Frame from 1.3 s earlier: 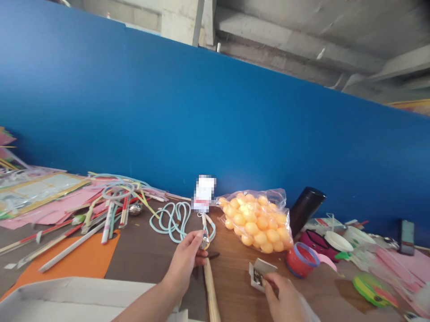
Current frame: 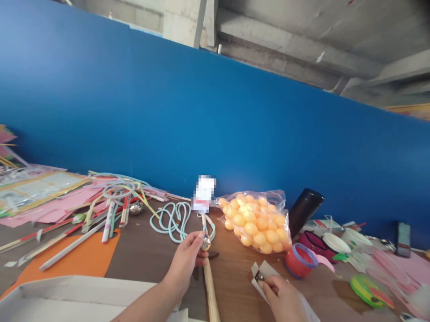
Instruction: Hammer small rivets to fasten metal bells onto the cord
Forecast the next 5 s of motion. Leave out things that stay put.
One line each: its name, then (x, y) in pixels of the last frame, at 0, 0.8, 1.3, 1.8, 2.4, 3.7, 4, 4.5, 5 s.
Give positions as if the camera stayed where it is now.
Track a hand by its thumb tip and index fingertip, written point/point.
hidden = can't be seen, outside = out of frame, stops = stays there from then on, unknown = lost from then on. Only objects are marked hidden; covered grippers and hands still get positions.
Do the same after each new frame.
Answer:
left hand: (205, 234)/(207, 235) (205, 234)/(208, 235) (205, 234)/(207, 236) (205, 234)/(208, 236) (205, 235)/(208, 236) (206, 235)/(208, 236) (204, 234)/(208, 233) (199, 230)/(204, 235) (198, 229)/(206, 237)
right hand: (264, 280)/(264, 291) (266, 281)/(263, 287) (261, 274)/(258, 275) (264, 281)/(259, 284) (260, 284)/(257, 288) (230, 292)/(223, 294) (230, 293)/(225, 295) (213, 247)/(213, 252) (215, 235)/(213, 242)

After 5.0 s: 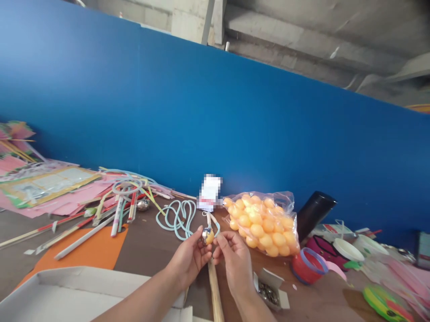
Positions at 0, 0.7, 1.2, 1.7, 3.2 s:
shiny metal bell with yellow ball: (208, 235) (212, 236) (212, 241) stops
left hand: (203, 228)/(211, 236) (208, 234)/(215, 229) stops

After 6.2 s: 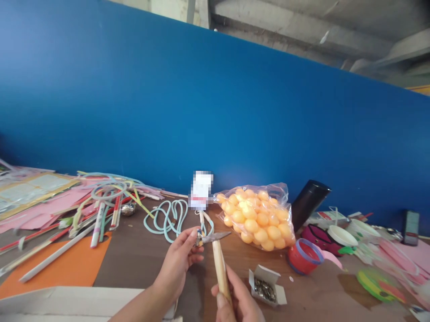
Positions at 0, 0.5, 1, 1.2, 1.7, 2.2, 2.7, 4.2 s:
small hammer with wooden handle: hidden hidden (226, 272) (213, 279) (222, 284) (222, 302) (222, 292) (223, 290)
left hand: (198, 233)/(200, 229) (197, 233)/(200, 230) (196, 232)/(199, 231) (195, 232)/(199, 230) (195, 233)/(197, 233) (193, 234)/(194, 237) stops

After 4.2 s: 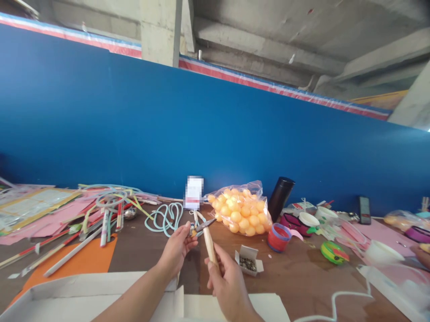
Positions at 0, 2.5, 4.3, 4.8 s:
shiny metal bell with yellow ball: (192, 230) (211, 245) (188, 241) (190, 242)
small hammer with wooden handle: (212, 256) hidden (207, 309) (207, 309)
left hand: (191, 225)/(192, 228) (210, 252)/(213, 236) (190, 245)/(189, 231) unknown
right hand: (210, 258)/(210, 243) (212, 266)/(204, 266) (246, 256)/(244, 260) (246, 255)/(245, 263)

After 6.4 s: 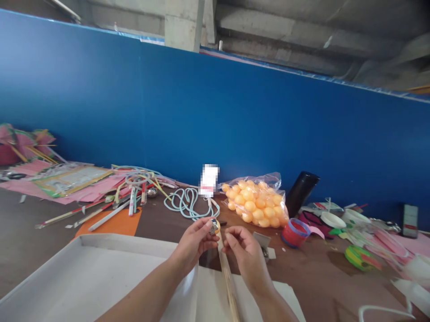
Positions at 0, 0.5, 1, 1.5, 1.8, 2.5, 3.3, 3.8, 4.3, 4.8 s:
left hand: (212, 223)/(215, 219) (210, 222)/(213, 221) (214, 224)/(217, 226) (215, 224)/(217, 229) stops

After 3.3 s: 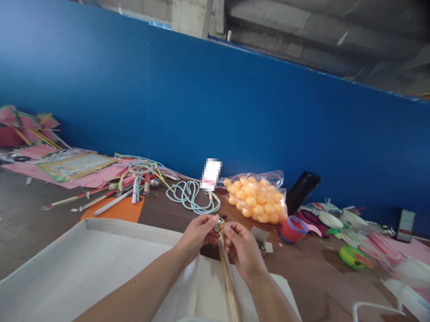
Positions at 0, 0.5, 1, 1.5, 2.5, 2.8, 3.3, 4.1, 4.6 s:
left hand: (218, 217)/(219, 223) (218, 217)/(218, 224) (218, 218)/(219, 224) (220, 218)/(220, 223) (214, 215)/(220, 220) (215, 216)/(220, 219) (215, 216)/(219, 221) (220, 221)/(224, 214) (222, 234)/(220, 218)
right hand: (227, 226)/(226, 230) (226, 225)/(226, 231) (226, 226)/(227, 231) (225, 226)/(225, 230) (228, 225)/(226, 228) (225, 228)/(225, 227) (228, 227)/(225, 229) (228, 225)/(222, 220) (231, 225)/(224, 231)

